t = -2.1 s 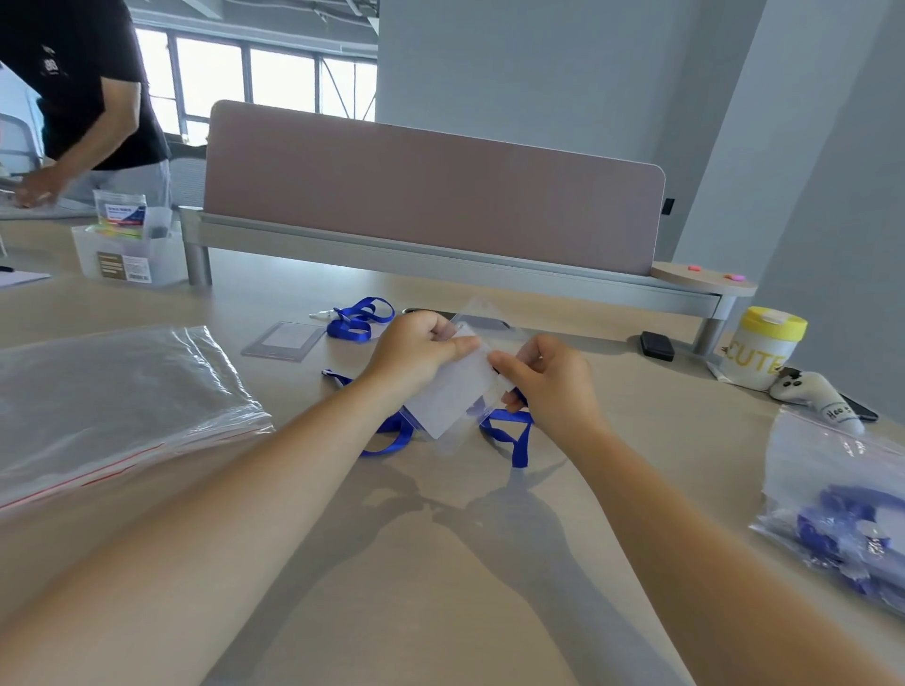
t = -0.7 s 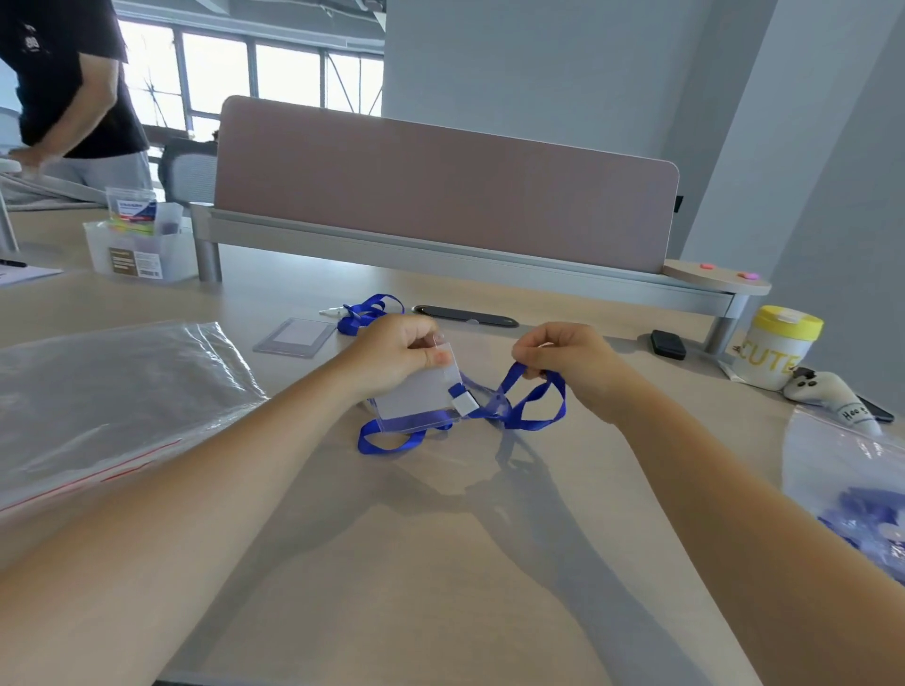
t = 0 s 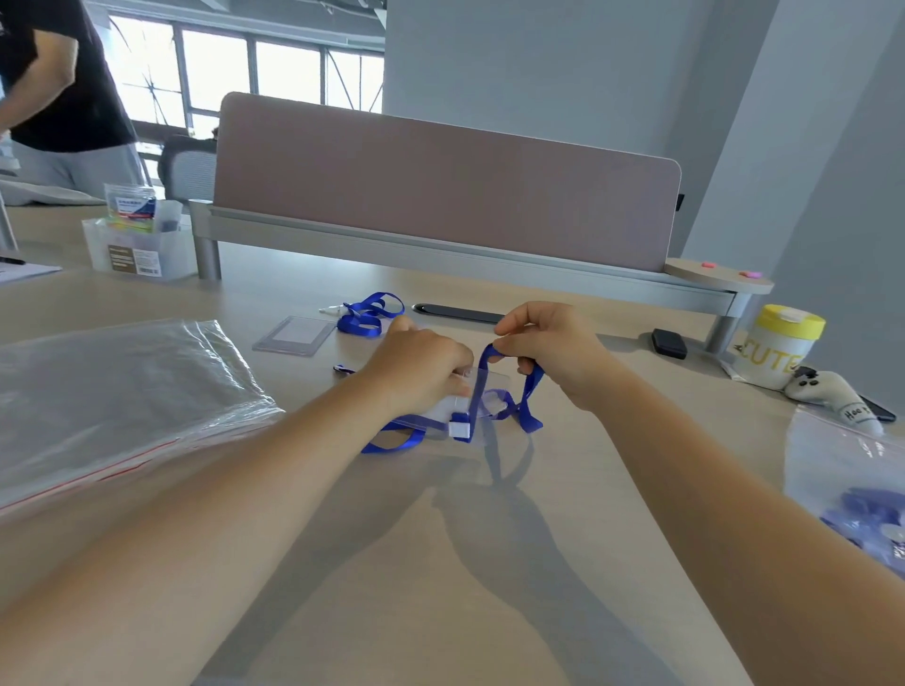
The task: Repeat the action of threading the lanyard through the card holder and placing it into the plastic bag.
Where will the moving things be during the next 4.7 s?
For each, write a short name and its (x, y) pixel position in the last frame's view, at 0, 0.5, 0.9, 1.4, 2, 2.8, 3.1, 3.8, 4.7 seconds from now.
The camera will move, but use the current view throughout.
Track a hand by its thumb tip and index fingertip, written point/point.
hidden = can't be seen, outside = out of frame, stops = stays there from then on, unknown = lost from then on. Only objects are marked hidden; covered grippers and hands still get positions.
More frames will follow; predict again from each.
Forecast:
clear card holder with white card: (441, 406) (440, 380) (427, 360) (422, 370) (427, 404) (430, 375) (431, 379) (431, 396) (263, 399)
blue lanyard with white buckle: (502, 390) (510, 403) (499, 373) (487, 379) (497, 382) (483, 367) (484, 365) (476, 388) (324, 402)
clear zip bag: (113, 403) (113, 403) (113, 403) (113, 403) (113, 403) (113, 403) (113, 403) (113, 403) (53, 419)
left hand: (474, 368)/(462, 367) (470, 337)/(477, 311) (450, 310)/(455, 297) (449, 332)/(465, 317) (465, 378)/(483, 366) (467, 336)/(452, 336) (469, 341)/(460, 338) (474, 359)/(457, 356) (109, 463)/(129, 459)
right hand: (496, 345)/(500, 337) (488, 356)/(493, 364) (500, 375)/(479, 381) (491, 395)/(481, 406) (501, 335)/(498, 337) (485, 354)/(478, 357) (476, 356)/(489, 356) (465, 387)/(467, 379) (317, 401)/(312, 394)

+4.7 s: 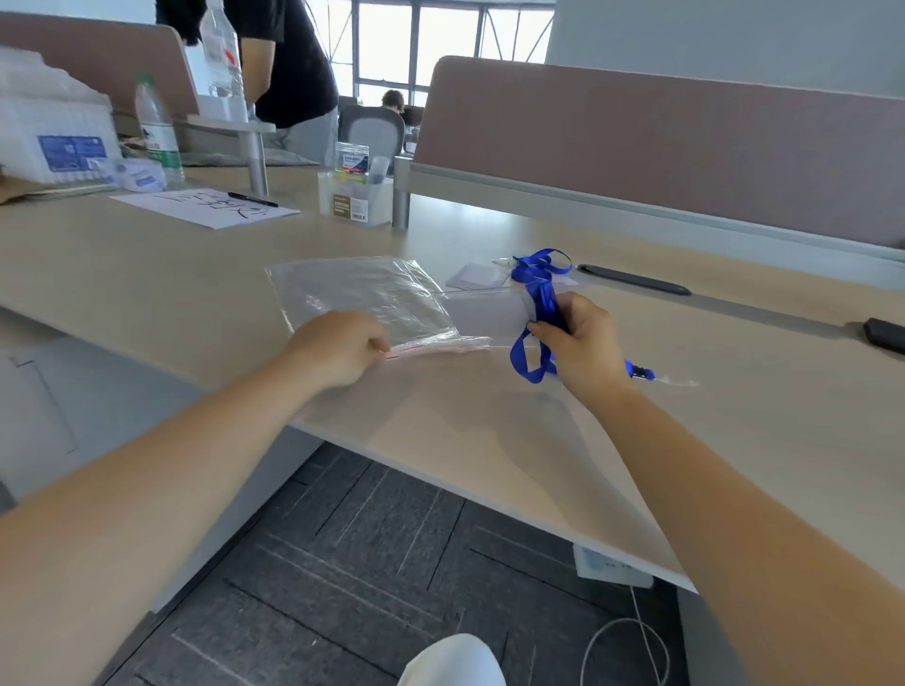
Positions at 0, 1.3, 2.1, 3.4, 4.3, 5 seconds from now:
clear card holder with white card: (491, 314) (707, 338) (750, 337) (744, 377) (782, 337) (763, 364)
blue lanyard with white buckle: (539, 324) (767, 351) (800, 339) (754, 332) (801, 297) (772, 323)
clear zip bag: (368, 303) (604, 333) (694, 341) (705, 359) (698, 287) (719, 313)
left hand: (379, 346)/(385, 348) (606, 345)/(623, 305) (656, 313)/(654, 315) (690, 274)/(709, 274) (628, 191)/(649, 199) (626, 278)/(630, 278)
right hand: (532, 323)/(530, 316) (763, 343)/(742, 328) (800, 328)/(784, 308) (729, 321)/(750, 304) (807, 273)/(830, 235) (790, 317)/(786, 328)

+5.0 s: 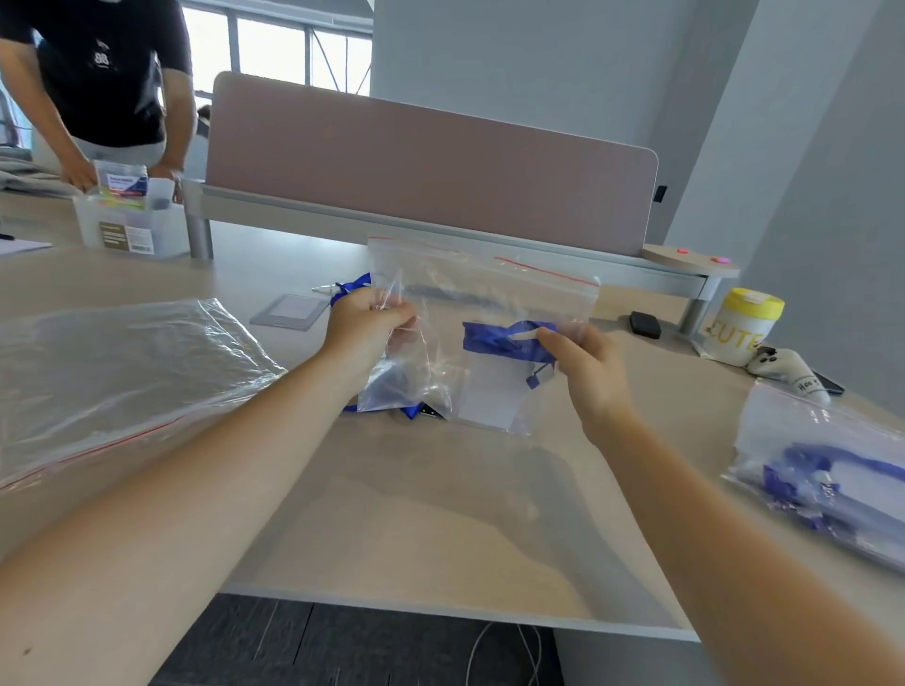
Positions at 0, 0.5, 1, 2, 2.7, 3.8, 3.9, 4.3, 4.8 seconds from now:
clear card holder with white card: (495, 388) (511, 389) (625, 416) outside outside outside outside hidden hidden
blue lanyard with white buckle: (508, 344) (532, 336) (633, 355) outside outside outside hidden hidden hidden
clear zip bag: (474, 337) (494, 311) (607, 311) outside (856, 458) (823, 459) stops
blue lanyard with black buckle: (399, 409) (399, 409) (399, 409) (399, 409) (399, 409) (399, 409) (399, 409) (426, 374) (443, 353)
left hand: (411, 305)/(411, 306) (426, 288)/(427, 291) (536, 269)/(537, 271) (867, 247)/(865, 221) (809, 373)/(814, 347) (689, 387)/(671, 365) (641, 384)/(624, 360) (441, 400)/(410, 391) (456, 352)/(443, 354)
right hand: (542, 330)/(539, 340) (588, 274)/(572, 316) (660, 355)/(675, 333) outside outside (867, 427)/(868, 416) (807, 407)/(809, 390) (554, 403)/(564, 387) (486, 384)/(489, 362)

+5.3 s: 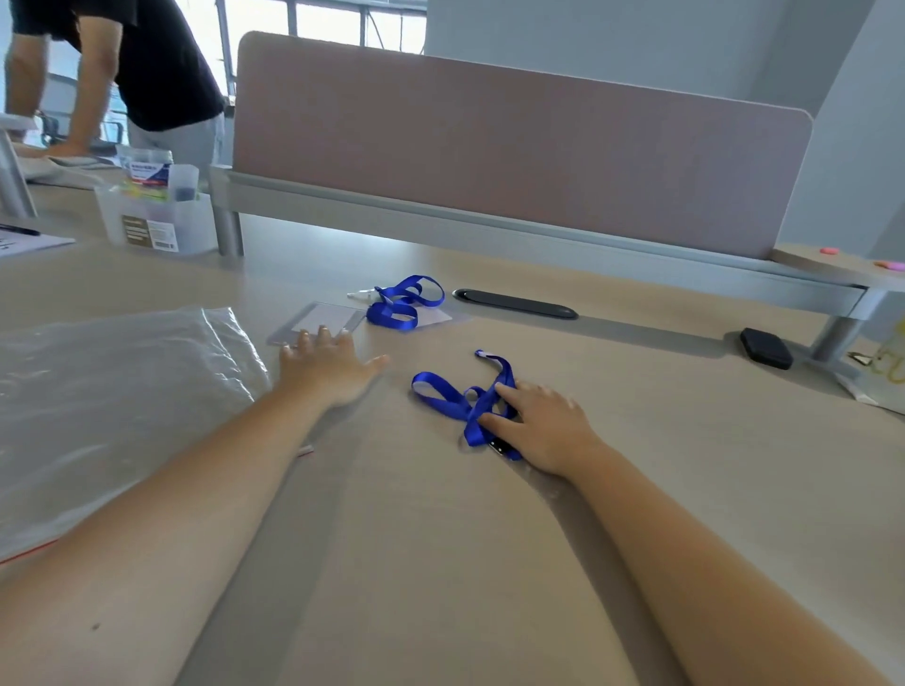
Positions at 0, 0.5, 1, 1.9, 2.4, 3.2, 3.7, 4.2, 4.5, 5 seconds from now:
blue lanyard with black buckle: (471, 403) (588, 431) (623, 479) (700, 479) (655, 501) (663, 541) (675, 561) (676, 568) (702, 594) (690, 548)
clear card holder with white card: (320, 324) (408, 380) (457, 430) (474, 422) (531, 410) (579, 458) (600, 462) (591, 446) (552, 410) (522, 458)
left hand: (382, 354)/(341, 326) (468, 433)/(426, 413) (478, 457)/(436, 423) (492, 453)/(431, 391) (530, 447)/(492, 350) (583, 376)/(535, 388) (598, 369)/(591, 394) (580, 352)/(564, 379) (550, 327)/(538, 338) (529, 377)/(525, 388)
right hand: (478, 412)/(505, 427) (577, 431)/(613, 470) (624, 513)/(589, 493) (589, 451)/(594, 447) (611, 403)/(614, 397) (598, 393)/(650, 433) (605, 395)/(650, 422) (597, 406)/(648, 413) (595, 448)/(625, 451) (629, 427)/(646, 423)

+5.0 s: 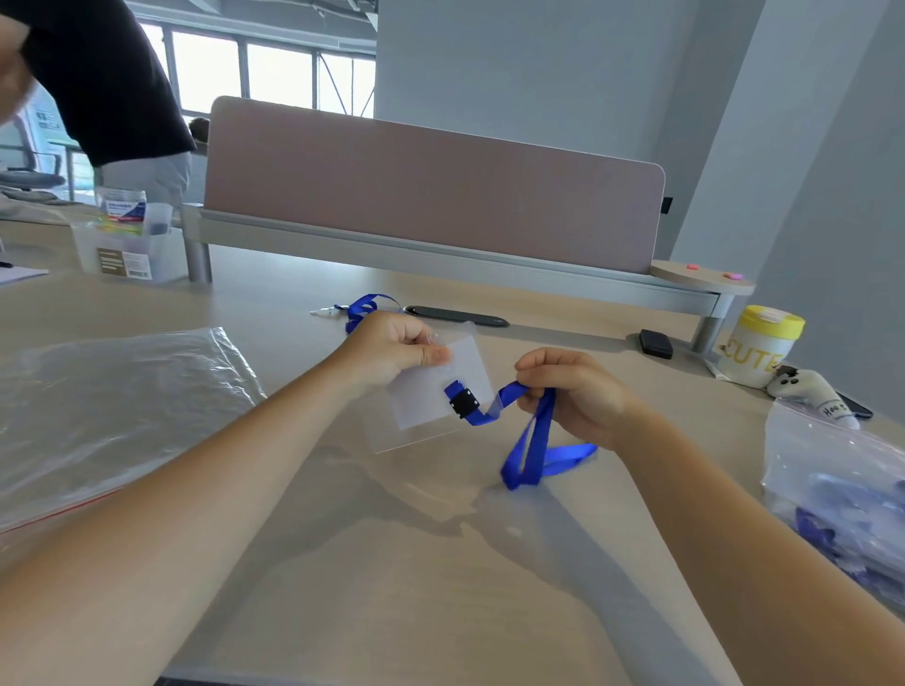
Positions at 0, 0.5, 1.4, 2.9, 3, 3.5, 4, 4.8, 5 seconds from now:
blue lanyard with black buckle: (526, 429) (535, 411) (500, 367) (518, 406) (519, 409) (498, 381) (501, 370) (497, 395) (496, 394)
clear card holder with white card: (431, 388) (445, 418) (430, 376) (462, 415) (465, 418) (461, 399) (458, 380) (459, 392) (458, 393)
left hand: (447, 352)/(441, 355) (481, 391)/(473, 388) (448, 325)/(443, 328) (502, 390)/(504, 381) (508, 389)/(507, 381) (487, 352)/(480, 350) (489, 336)/(472, 336) (492, 364)/(487, 360) (491, 366)/(485, 364)
right hand: (514, 382)/(518, 374) (492, 346)/(499, 347) (503, 368)/(502, 377) (527, 374)/(521, 369) (526, 369)/(525, 365) (503, 357)/(510, 345) (500, 368)/(507, 373) (481, 394)/(483, 401) (482, 392)/(481, 399)

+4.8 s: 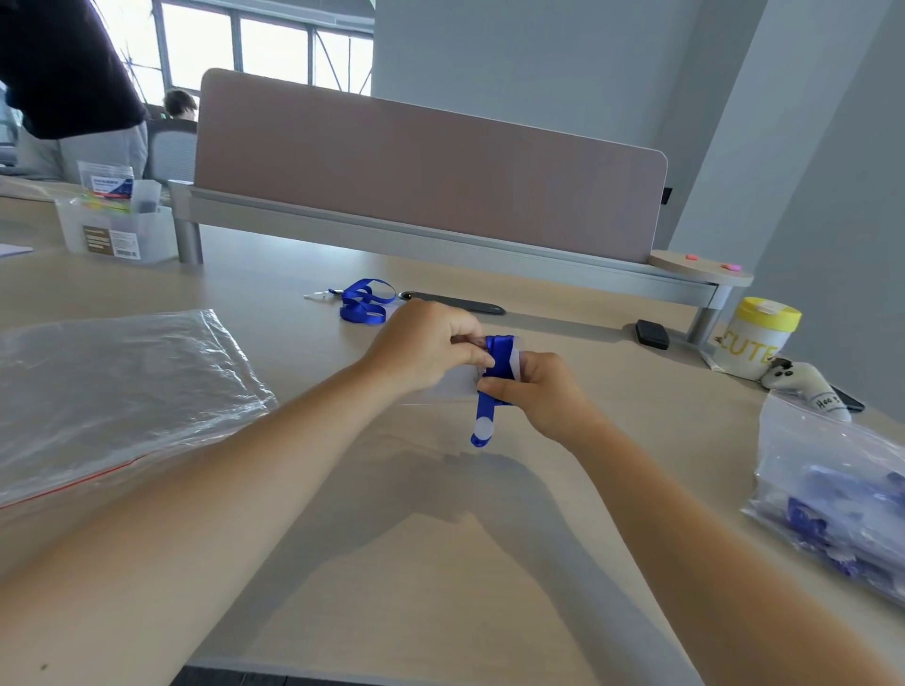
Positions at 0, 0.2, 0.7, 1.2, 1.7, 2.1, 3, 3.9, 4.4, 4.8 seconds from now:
blue lanyard with black buckle: (493, 382) (492, 381) (434, 400) (386, 400) (516, 369) (603, 416) (579, 413) (524, 390) (526, 386) (508, 379)
clear card holder with white card: (455, 379) (454, 380) (386, 385) (331, 385) (480, 341) (575, 392) (547, 387) (512, 415) (507, 405) (501, 405)
clear zip bag: (116, 396) (116, 396) (116, 396) (151, 380) (361, 349) (451, 384) (470, 394) (480, 400) (490, 397) (480, 395)
left hand: (489, 351)/(484, 347) (488, 353)/(482, 351) (316, 409)/(283, 356) (182, 435)/(188, 422) (357, 381)/(369, 376) (478, 448)/(476, 400) (396, 426)/(416, 429) (465, 440)/(476, 355) (475, 386)/(486, 337) (481, 366)/(483, 350)
right hand: (477, 381)/(479, 388) (479, 379)/(477, 386) (429, 394)/(433, 422) (377, 389)/(384, 415) (512, 365)/(515, 401) (595, 413)/(615, 450) (567, 408)/(581, 440) (538, 391)/(534, 369) (537, 379)/(538, 359) (527, 378)/(540, 351)

